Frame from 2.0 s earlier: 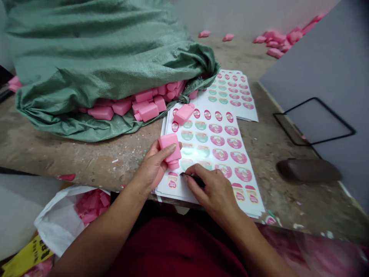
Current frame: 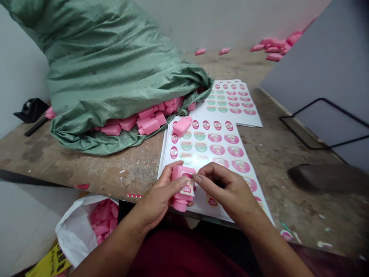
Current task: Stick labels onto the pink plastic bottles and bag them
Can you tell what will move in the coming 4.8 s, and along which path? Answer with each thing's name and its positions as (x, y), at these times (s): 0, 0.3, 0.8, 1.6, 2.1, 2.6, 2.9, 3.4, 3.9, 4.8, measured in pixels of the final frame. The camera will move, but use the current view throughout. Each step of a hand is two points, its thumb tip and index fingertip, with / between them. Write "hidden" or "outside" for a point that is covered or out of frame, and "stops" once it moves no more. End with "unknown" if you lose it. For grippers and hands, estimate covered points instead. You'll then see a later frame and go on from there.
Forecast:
pink plastic bottle: (182, 188) (184, 188) (107, 225) hidden hidden hidden hidden hidden hidden hidden
pink plastic bottle: (150, 126) (150, 126) (150, 126) (154, 133) (171, 146) (172, 147) (172, 147) (171, 147) (171, 146) (182, 175)
black tweezers: (214, 183) (221, 177) (218, 174) (206, 188) (191, 168) (190, 168) (191, 168) (190, 167) (186, 168) (212, 171)
pink and cream label: hidden hidden (173, 171) (173, 171) (173, 171) (173, 171) (173, 171) (173, 171) (174, 171) (187, 176)
left hand: (188, 175)/(185, 163) (197, 190)/(188, 171) (115, 235)/(126, 196) (152, 140)/(154, 129) (174, 138)/(175, 136) (175, 140)/(175, 137) (173, 139)/(174, 137) (174, 139)/(175, 137) (173, 139)/(174, 137) (173, 153)/(183, 155)
right hand: (193, 175)/(198, 182) (200, 172)/(202, 171) (202, 170)/(205, 171) (197, 183)/(192, 185) (183, 166)/(184, 167) (184, 166)/(185, 168) (182, 165)/(184, 168) (182, 166)/(184, 168) (178, 164)/(185, 168) (193, 165)/(197, 173)

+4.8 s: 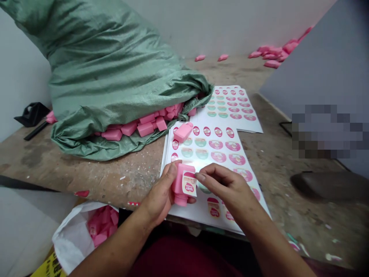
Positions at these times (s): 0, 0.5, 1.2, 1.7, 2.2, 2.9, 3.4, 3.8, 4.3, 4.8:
pink plastic bottle: (184, 183) (184, 185) (185, 199) hidden hidden hidden hidden hidden hidden hidden
pink plastic bottle: (183, 132) (183, 132) (183, 132) (183, 132) (188, 146) (201, 181) (201, 182) (199, 181) (200, 182) (212, 199)
black tweezers: (214, 180) (212, 179) (217, 174) (247, 181) (274, 202) (239, 211) (239, 210) (237, 211) (270, 210) (258, 203)
pink and cream label: (189, 185) (187, 182) (186, 192) hidden hidden hidden hidden hidden hidden hidden
pink and cream label: (214, 209) (214, 209) (214, 209) (214, 209) (214, 209) (214, 209) (214, 209) (214, 209) (230, 207) (219, 201)
left hand: (175, 161)/(184, 163) (188, 172)/(183, 162) (200, 206)/(185, 176) (161, 161)/(158, 146) (188, 142)/(179, 129) (210, 180)/(204, 168) (211, 180)/(204, 168) (207, 177)/(203, 168) (208, 176)/(203, 169) (205, 172)/(211, 174)
right hand: (195, 174)/(199, 182) (193, 173)/(197, 180) (200, 174)/(205, 168) (236, 177)/(230, 175) (257, 196)/(248, 194) (230, 203)/(229, 207) (227, 203)/(227, 207) (227, 204)/(227, 208) (241, 199)/(253, 212) (228, 191)/(238, 202)

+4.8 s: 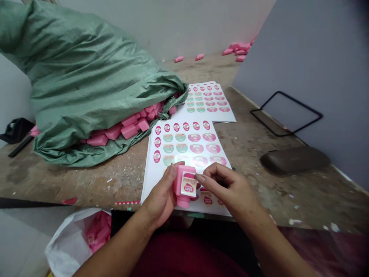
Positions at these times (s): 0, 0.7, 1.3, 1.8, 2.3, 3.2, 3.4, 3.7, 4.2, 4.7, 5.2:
pink plastic bottle: (185, 185) (140, 202) hidden hidden hidden hidden hidden hidden hidden hidden hidden
pink plastic bottle: (129, 131) (129, 131) (118, 133) (119, 139) (190, 179) (183, 174) (184, 175) (184, 175) (194, 187) (197, 190) (192, 184)
black tweezers: (218, 182) (217, 180) (218, 181) (232, 180) (225, 197) (223, 196) (220, 196) (245, 194) (235, 188) (231, 186) (222, 183)
pink and cream label: (189, 185) (141, 205) hidden hidden hidden hidden hidden hidden hidden hidden hidden
pink and cream label: (207, 198) (207, 198) (207, 198) (207, 198) (207, 198) (207, 198) (204, 197) (216, 197) (203, 190) (202, 189) (200, 186)
left hand: (175, 161)/(185, 163) (144, 193)/(147, 194) (129, 137)/(128, 131) (120, 136)/(121, 133) (201, 177)/(195, 167) (188, 168)/(188, 163) (188, 169)/(188, 163) (190, 169)/(187, 163) (187, 162)/(196, 165) (199, 176)/(199, 169) (195, 175)/(191, 164)
right hand: (194, 175)/(206, 184) (200, 174)/(206, 182) (209, 178)/(211, 178) (226, 177)/(228, 183) (216, 192)/(216, 194) (215, 191)/(217, 195) (209, 190)/(215, 195) (220, 188)/(231, 199) (210, 180)/(218, 189) (209, 180)/(215, 187) (204, 182)/(205, 182)

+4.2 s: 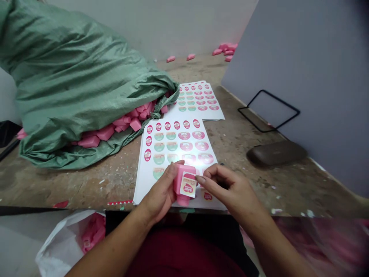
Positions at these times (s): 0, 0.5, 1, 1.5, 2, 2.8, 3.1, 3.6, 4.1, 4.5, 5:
black tweezers: (219, 182) (217, 180) (208, 178) (207, 180) (205, 181) (204, 178) (212, 173) (208, 178) (204, 177) (202, 176) (214, 174)
pink and cream label: (189, 185) (188, 184) (186, 182) (183, 178) (182, 181) (186, 185) (186, 186) (186, 181) (184, 185) (184, 182) (181, 183)
left hand: (175, 160)/(185, 162) (186, 172)/(188, 166) (183, 172)/(180, 161) (179, 168)/(178, 162) (179, 171)/(179, 163) (182, 178)/(180, 166) (176, 176)/(179, 167) (177, 171)/(180, 164) (173, 166)/(179, 162) (177, 170)/(179, 162) (185, 179)/(179, 167)
right hand: (197, 176)/(205, 184) (196, 175)/(202, 182) (192, 178)/(193, 177) (196, 175)/(192, 174) (194, 176)/(192, 176) (190, 175)/(193, 181) (197, 169)/(201, 174) (190, 178)/(193, 176) (187, 175)/(193, 153) (188, 175)/(190, 153) (192, 170)/(191, 164)

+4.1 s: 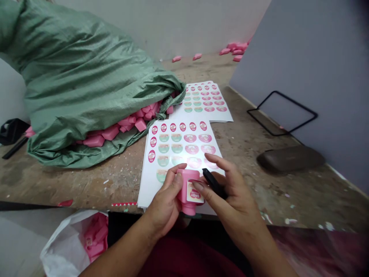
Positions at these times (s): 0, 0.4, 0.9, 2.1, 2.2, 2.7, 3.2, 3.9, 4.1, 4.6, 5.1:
pink plastic bottle: (140, 125) (140, 125) (140, 125) (140, 125) (140, 125) (137, 126) (196, 172) (199, 174) (199, 174) (199, 174) (196, 171)
black tweezers: (214, 183) (211, 182) (225, 180) (223, 183) (224, 185) (241, 178) (238, 195) (234, 198) (235, 199) (234, 198) (237, 199)
left hand: (180, 170)/(187, 165) (185, 174)/(186, 166) (193, 185)/(186, 171) (113, 176)/(118, 162) (128, 149)/(133, 138) (142, 131)/(141, 123) (202, 165)/(196, 159) (205, 168)/(202, 164) (206, 168)/(202, 164) (205, 169)/(203, 164) (200, 166)/(200, 162)
right hand: (196, 180)/(202, 157) (197, 180)/(199, 156) (201, 175)/(199, 168) (208, 182)/(208, 175) (206, 183)/(206, 176) (223, 173)/(224, 171) (226, 189)/(220, 187) (227, 190)/(224, 195) (227, 190)/(225, 196) (227, 190)/(224, 196) (226, 191)/(222, 193)

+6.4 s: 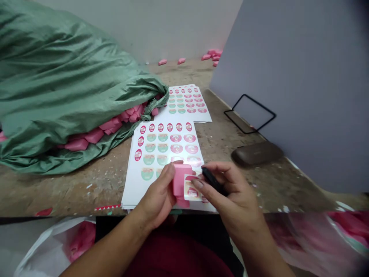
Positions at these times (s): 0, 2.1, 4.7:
left hand: (173, 162)/(183, 164) (60, 240)/(52, 208) unknown

